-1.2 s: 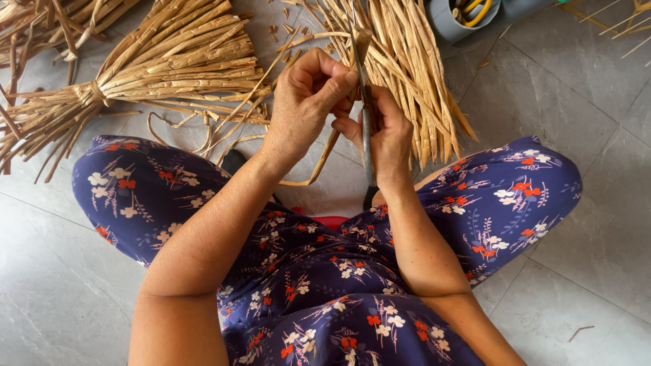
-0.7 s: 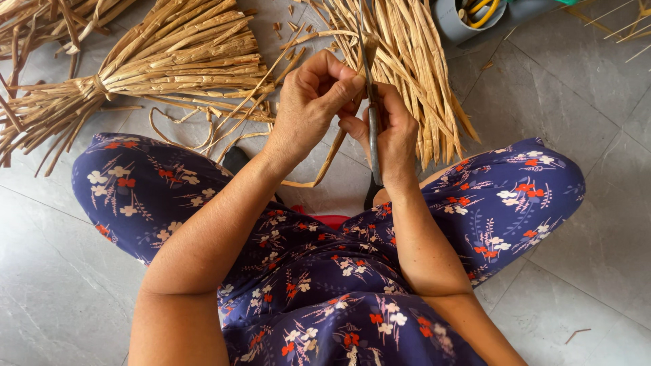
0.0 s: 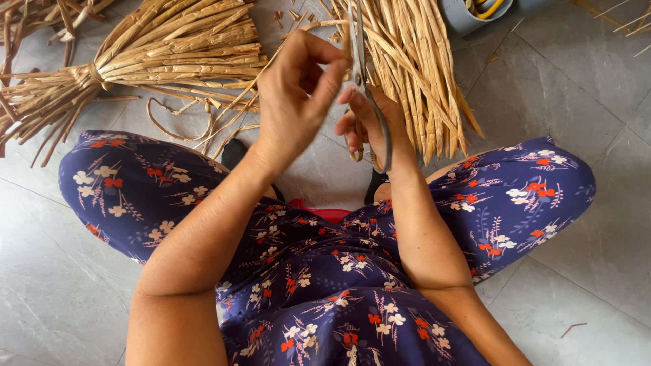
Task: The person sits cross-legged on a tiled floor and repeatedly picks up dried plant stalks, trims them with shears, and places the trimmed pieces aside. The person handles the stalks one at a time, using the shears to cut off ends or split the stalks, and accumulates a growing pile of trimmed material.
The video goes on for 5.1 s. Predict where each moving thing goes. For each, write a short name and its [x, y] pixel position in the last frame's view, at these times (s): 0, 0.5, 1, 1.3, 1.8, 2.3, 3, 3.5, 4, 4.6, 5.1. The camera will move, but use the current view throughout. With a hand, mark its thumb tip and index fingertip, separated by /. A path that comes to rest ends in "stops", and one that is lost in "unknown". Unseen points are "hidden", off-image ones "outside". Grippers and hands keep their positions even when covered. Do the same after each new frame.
metal shears: [359, 81] [390, 109] [530, 94] [487, 82] [488, 85] [426, 73] [365, 89] [362, 89] [359, 92] [356, 96] [415, 83]
dried plant stalk: [345, 56] [336, 163] [465, 94] [467, 64] hidden hidden hidden hidden hidden hidden hidden
dried plant stalk: hidden [246, 89] [246, 89] [246, 89] [258, 94] [319, 70] [318, 80] [332, 97] [333, 100] [325, 100] [353, 98]
left hand: [345, 70]/[337, 66] [452, 171]/[463, 167] [463, 214]/[469, 207] [365, 100]/[365, 91] [262, 100]/[255, 94] [320, 90]/[316, 89] [326, 55]/[323, 40] [342, 84]/[343, 82] [344, 84]/[344, 84] [337, 81]/[336, 79] [379, 164]/[385, 153]
right hand: [355, 98]/[344, 103] [440, 134]/[425, 119] [472, 124]/[488, 102] [462, 91]/[479, 72] [465, 96]/[489, 76] [403, 82]/[416, 66] [334, 112]/[346, 90] [336, 123]/[361, 82] [333, 119]/[355, 89] [332, 119]/[349, 94] [387, 106]/[391, 86]

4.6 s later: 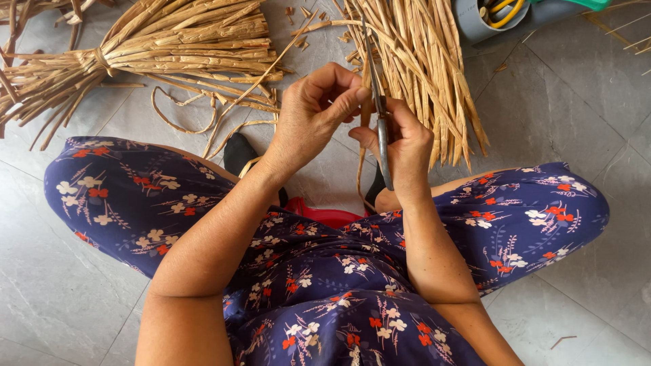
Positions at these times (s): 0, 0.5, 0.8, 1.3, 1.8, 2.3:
metal shears: [378, 106] [445, 96] [486, 101] [478, 99] [430, 92] [417, 90]
dried plant stalk: [365, 117] [408, 121] [469, 83] hidden hidden hidden
long curved dried stalk: [273, 66] [273, 66] [273, 66] [260, 87] [289, 99] [272, 57]
left hand: [362, 89]/[360, 87] [401, 181]/[411, 171] [369, 153]/[371, 142] [255, 104]/[250, 94] [254, 99]/[252, 95] [285, 52]/[283, 59]
right hand: [350, 129]/[370, 103] [411, 118]/[416, 97] [466, 113]/[482, 96] [452, 116]/[476, 93] [406, 109]/[422, 84] [393, 104]/[406, 83]

